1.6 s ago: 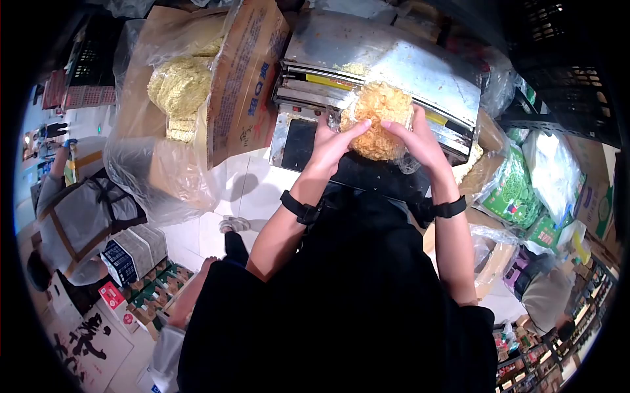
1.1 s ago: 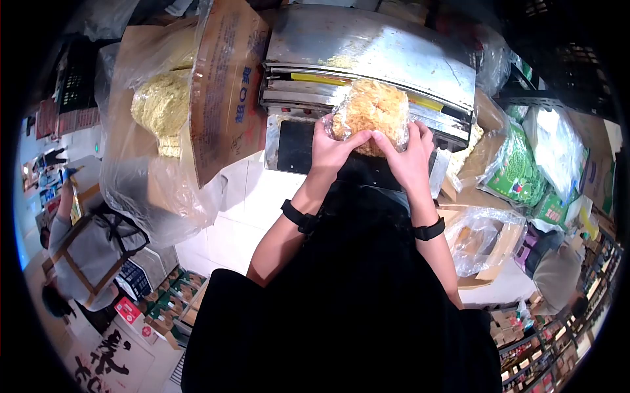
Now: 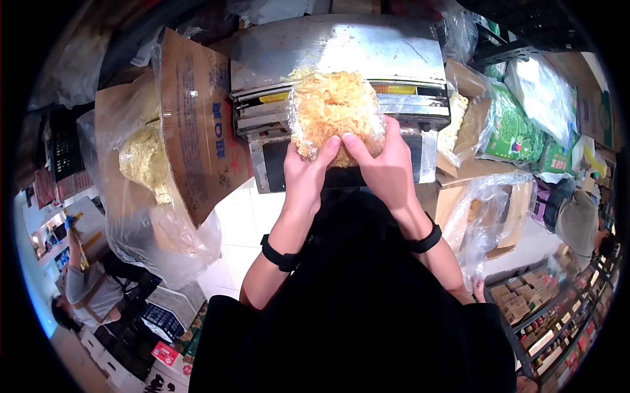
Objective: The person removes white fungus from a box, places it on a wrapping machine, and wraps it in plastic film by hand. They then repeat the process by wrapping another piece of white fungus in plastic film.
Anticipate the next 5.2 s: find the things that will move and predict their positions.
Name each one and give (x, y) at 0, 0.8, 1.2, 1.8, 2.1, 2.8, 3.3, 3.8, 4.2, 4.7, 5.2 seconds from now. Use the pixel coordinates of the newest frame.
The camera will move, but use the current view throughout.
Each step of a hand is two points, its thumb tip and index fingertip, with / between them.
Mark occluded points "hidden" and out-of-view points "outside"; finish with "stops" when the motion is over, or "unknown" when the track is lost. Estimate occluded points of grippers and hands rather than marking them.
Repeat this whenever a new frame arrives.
white fungus bundle: (335, 116) (347, 128) (349, 128) (348, 128) (348, 128) (345, 127) (345, 128) (346, 130) (350, 123) (345, 130) (346, 130)
clear plastic wrapping film: (335, 104) (349, 116) (352, 115) (343, 122) (331, 126) (323, 130) (318, 132) (319, 134) (320, 130) (326, 127) (361, 121)
left hand: (334, 135)/(319, 126) (351, 140)/(331, 132) (357, 141)/(338, 130) (317, 135)/(323, 135) (300, 135)/(304, 137) (279, 133)/(286, 135) (272, 127)/(286, 135) (274, 130)/(288, 137) (269, 127)/(283, 133) (277, 131)/(268, 133) (358, 150)/(313, 112)
right hand: (351, 133)/(376, 116) (364, 131)/(370, 125) (371, 131)/(365, 123) (368, 126)/(367, 125) (364, 125)/(369, 124) (361, 127)/(362, 124) (361, 128)/(363, 124) (365, 130)/(364, 124) (374, 119)/(366, 118) (360, 136)/(367, 125) (382, 123)/(376, 137)

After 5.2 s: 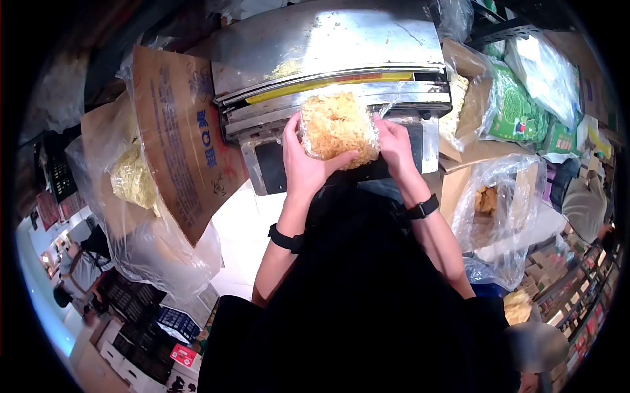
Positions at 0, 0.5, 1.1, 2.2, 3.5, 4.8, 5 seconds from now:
clear plastic wrapping film: (354, 116) (357, 115) (357, 116) (352, 120) (311, 134) (318, 133) (320, 133)
left hand: (353, 149)/(301, 112) (347, 148)/(298, 112) (344, 149)/(298, 114) (346, 154)/(300, 118) (261, 135)/(276, 140) (275, 124)/(285, 134) (276, 124)/(286, 133)
right hand: (377, 115)/(372, 131) (389, 111)/(383, 115) (398, 111)/(385, 122) (393, 110)/(371, 121) (351, 135)/(361, 112) (355, 137)/(362, 116) unknown

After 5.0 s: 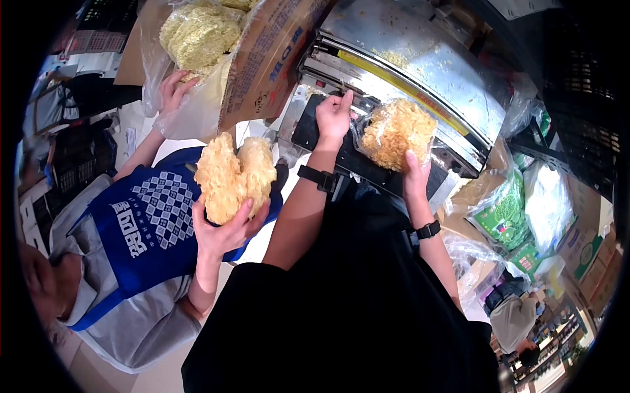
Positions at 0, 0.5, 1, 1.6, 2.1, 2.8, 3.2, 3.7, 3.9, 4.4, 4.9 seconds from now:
white fungus bundle: (401, 134) (407, 133) (410, 133) (405, 132) (407, 135) (420, 130) (438, 132) (427, 156) (440, 149) (403, 175) (385, 167)
clear plastic wrapping film: (379, 123) (389, 125) (391, 122) (382, 121) (381, 122) (402, 117) (416, 120) (405, 131) (407, 128) (387, 139) (373, 135)
left hand: (350, 89)/(351, 102) (360, 100)/(352, 104) (370, 108)/(349, 98) (351, 91)/(349, 93) (351, 85)/(348, 91) (372, 94)/(368, 103) (372, 94)/(368, 97) (346, 87)/(346, 93) (342, 79)/(342, 86) (323, 112)/(324, 116) (323, 118)/(324, 123)

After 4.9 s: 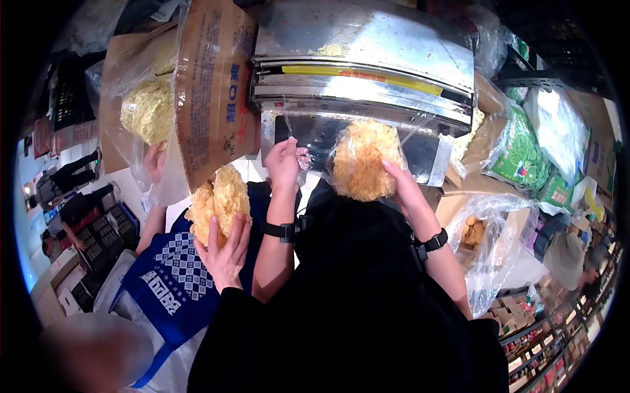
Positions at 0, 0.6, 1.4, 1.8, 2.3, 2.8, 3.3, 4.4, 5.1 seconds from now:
white fungus bundle: (367, 159) (368, 161) (366, 155) (364, 152) (357, 155) (341, 152) (341, 152) (339, 156) (345, 156)
clear plastic wrapping film: (345, 133) (349, 130) (354, 117) (357, 112) (357, 115) (352, 115) (350, 114) (331, 114) (331, 117)
left hand: (293, 136)/(297, 139) (296, 123)/(298, 135) (317, 129)/(323, 132) (357, 151)/(332, 134) (341, 158)/(324, 140) (317, 158)/(316, 139) (321, 162)/(313, 141) (321, 167)/(316, 141) (329, 169)/(316, 146)
right hand: (383, 159)/(387, 149) (387, 160)/(388, 145) (387, 144)/(387, 138) (389, 140)/(387, 137) (416, 130)/(409, 132) (416, 118)/(403, 128) (413, 118)/(405, 129) (367, 123)/(348, 109) (371, 120)/(347, 108)

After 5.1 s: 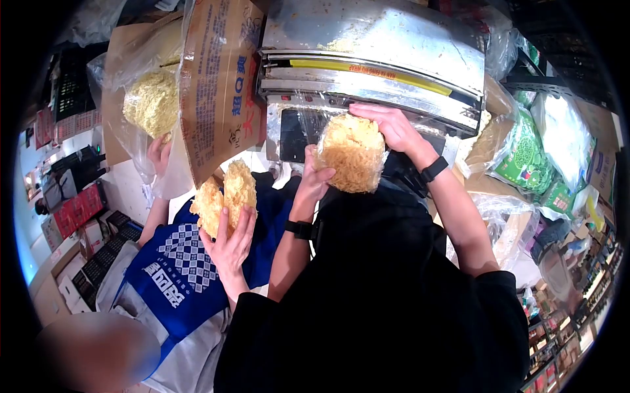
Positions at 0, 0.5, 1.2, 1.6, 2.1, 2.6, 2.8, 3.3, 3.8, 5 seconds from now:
white fungus bundle: (351, 153) (349, 153) (347, 158) (350, 164) (351, 162) (349, 167) (348, 167) (346, 167) (345, 168) (362, 175)
clear plastic wrapping film: (340, 114) (335, 115) (334, 116) (339, 123) (333, 127) (321, 135) (320, 134) (323, 130) (325, 133) (344, 141)
left hand: (335, 167)/(323, 142) (333, 165)/(321, 142) (329, 176)/(317, 142) (337, 181)/(320, 150) (338, 180)/(322, 149) (334, 185)/(317, 150) (334, 186)/(317, 151) (333, 185)/(317, 152) (332, 185)/(316, 153) (350, 194)/(337, 162)
right hand: (380, 119)/(356, 106) (376, 119)/(352, 107) (383, 115)/(361, 101) (337, 111)/(311, 103) (336, 113)/(312, 101) (324, 124)/(291, 109) (322, 121)/(289, 107) (322, 118)/(294, 102) (320, 118)/(296, 103) (338, 123)/(316, 115)

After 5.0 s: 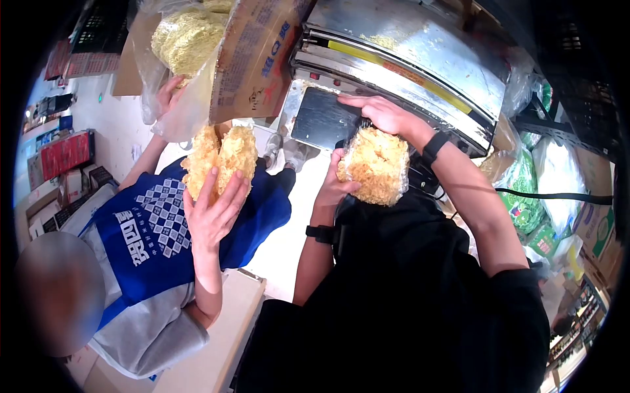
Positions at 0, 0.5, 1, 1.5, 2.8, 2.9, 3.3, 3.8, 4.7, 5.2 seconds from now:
white fungus bundle: (375, 166) (377, 177) (370, 172) (371, 173) (379, 185) (375, 187) (370, 188) (364, 189) (340, 197) (351, 198)
clear plastic wrapping film: (365, 128) (364, 132) (363, 130) (367, 132) (380, 134) (379, 135) (383, 136) (380, 135) (388, 147) (382, 145)
left hand: (361, 181)/(351, 149) (363, 197)/(345, 160) (357, 194)/(336, 158) (357, 193)/(341, 156) (362, 206)/(355, 160) (359, 207)/(353, 162) unknown
right hand: (364, 108)/(342, 97) (364, 116)/(339, 101) (349, 103)/(330, 85) (359, 107)/(337, 89) (403, 128)/(386, 115) (404, 130)/(387, 116) (434, 147)/(421, 133) (429, 136)/(415, 122) (443, 149)/(431, 133) (439, 141)/(427, 127)

